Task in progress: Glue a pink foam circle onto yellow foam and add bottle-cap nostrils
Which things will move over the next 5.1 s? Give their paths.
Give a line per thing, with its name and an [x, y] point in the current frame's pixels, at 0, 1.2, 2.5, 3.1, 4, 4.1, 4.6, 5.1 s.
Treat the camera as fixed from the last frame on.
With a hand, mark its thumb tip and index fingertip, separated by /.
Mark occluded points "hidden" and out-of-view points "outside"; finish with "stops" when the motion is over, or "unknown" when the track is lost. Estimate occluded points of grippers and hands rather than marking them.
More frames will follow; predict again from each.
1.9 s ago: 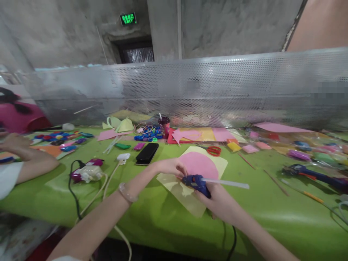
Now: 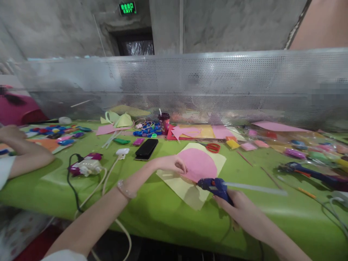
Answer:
blue hot glue gun: [216, 186] [230, 159] [236, 172] [235, 172] [239, 172] [245, 174] [241, 187] [239, 188]
left hand: [183, 174]/[185, 176] [179, 178]/[186, 181] [186, 176]/[195, 179] [190, 181]/[195, 184] [199, 188]/[198, 178] [198, 200]/[193, 172] [190, 185]/[191, 175] [193, 184]/[189, 185]
right hand: [214, 196]/[220, 205] [227, 167]/[231, 173] [229, 177]/[229, 185] [229, 177]/[228, 185] [232, 177]/[231, 186] [236, 178]/[234, 189] [232, 192]/[232, 205] [230, 195]/[230, 207]

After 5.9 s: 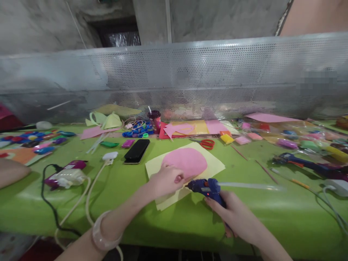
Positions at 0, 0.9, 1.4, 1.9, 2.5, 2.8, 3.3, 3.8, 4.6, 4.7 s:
blue hot glue gun: [209, 187] [215, 183] [227, 173] [229, 169] [221, 181] [216, 187] [214, 183] [212, 172] [247, 166] [246, 169]
left hand: [185, 178]/[181, 184] [180, 178]/[181, 184] [181, 179]/[182, 184] [181, 179]/[181, 183] [182, 178]/[180, 185] [183, 178]/[181, 185] [185, 181]/[183, 187] [187, 183]/[186, 189] [197, 177]/[200, 179] [198, 179]/[201, 181]
right hand: [205, 198]/[209, 204] [211, 193]/[215, 202] [222, 182]/[227, 192] [223, 177]/[227, 187] [216, 191]/[222, 202] [210, 197]/[215, 207] [212, 195]/[217, 202] [216, 178]/[230, 184] [241, 174]/[239, 182] [241, 175]/[237, 183]

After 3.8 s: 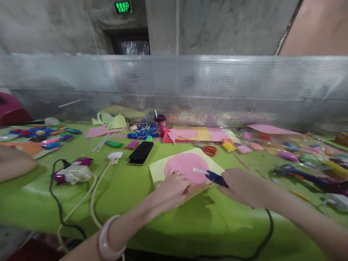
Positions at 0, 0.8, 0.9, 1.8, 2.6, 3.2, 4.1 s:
blue hot glue gun: [215, 178] [249, 174] [247, 177] [249, 180] [251, 182] stops
left hand: [189, 187]/[188, 193] [199, 182]/[202, 184] [200, 184]/[203, 187] [192, 189]/[194, 182] [191, 181]/[193, 180] [194, 180]/[201, 182] [193, 187]/[192, 188]
right hand: [219, 183]/[232, 190] [243, 181]/[240, 189] [243, 182]/[239, 191] [242, 186]/[239, 195] stops

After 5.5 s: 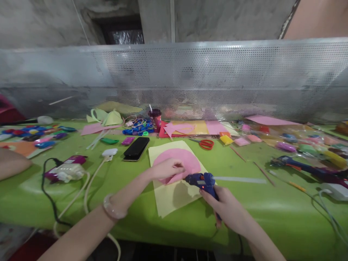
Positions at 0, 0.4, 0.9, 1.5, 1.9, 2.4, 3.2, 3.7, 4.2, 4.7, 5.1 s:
blue hot glue gun: [204, 181] [217, 179] [216, 182] [206, 186] [213, 183] [225, 178] [243, 170] [245, 171] stops
pink foam circle: [177, 165] [176, 165] [177, 165] [176, 164] [176, 165] [176, 166] [176, 169] [176, 169] [179, 169] [183, 170] [184, 169]
left hand: [186, 169]/[182, 174] [185, 169]/[184, 172] [185, 169]/[184, 172] [186, 170]/[182, 174] [186, 170]/[185, 174] [188, 173]/[185, 176] [185, 183]/[187, 186] [168, 190]/[180, 188] [191, 204]/[192, 180] [193, 195]/[194, 170] [189, 196]/[194, 181]
right hand: [201, 190]/[204, 198] [213, 188]/[214, 196] [211, 192]/[212, 199] [201, 198]/[203, 205] [209, 194]/[212, 200] unknown

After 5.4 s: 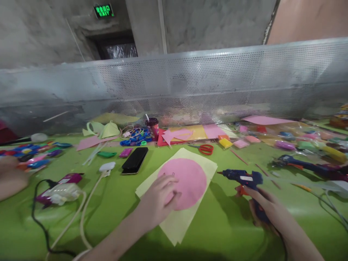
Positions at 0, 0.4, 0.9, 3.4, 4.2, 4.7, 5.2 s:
blue hot glue gun: [247, 178] [248, 178] [254, 176] hidden [62, 169] stops
pink foam circle: [182, 183] [173, 179] [175, 187] [178, 185] stops
pale yellow foam sheets: [178, 190] [172, 184] [178, 189] [181, 187] stops
red-handled scissors: [202, 149] [202, 149] [202, 149] [202, 149] [202, 149] [202, 148] [197, 153]
left hand: [182, 199]/[181, 192] [169, 183]/[168, 167] [183, 185]/[184, 165] unknown
right hand: [243, 185]/[239, 192] [243, 185]/[239, 192] [249, 181]/[238, 186] [200, 164]/[198, 165] [200, 162]/[198, 164] [203, 147]/[203, 147] unknown

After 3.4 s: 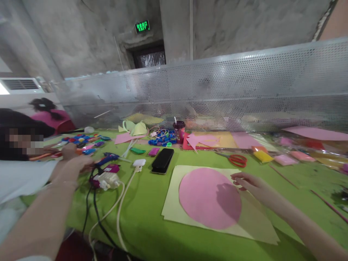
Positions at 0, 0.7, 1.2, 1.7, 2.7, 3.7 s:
pink foam circle: [210, 197] [210, 197] [210, 197] [210, 197] [206, 195] [218, 190]
pale yellow foam sheets: [212, 202] [212, 202] [212, 202] [212, 202] [209, 198] [218, 194]
red-handled scissors: [233, 159] [233, 159] [233, 159] [226, 164] [213, 174] hidden
right hand: [235, 178]/[231, 178] [236, 176]/[231, 177] [235, 158]/[234, 158] unknown

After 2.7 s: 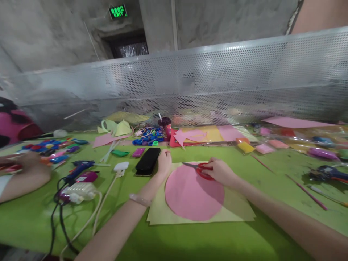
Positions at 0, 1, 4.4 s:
pink foam circle: [194, 191] [206, 185] [205, 185]
pale yellow foam sheets: [197, 194] [206, 189] [207, 193]
red-handled scissors: [201, 170] hidden [213, 169]
left hand: [167, 153]/[171, 153] [175, 159]/[178, 157] [185, 174]/[190, 172]

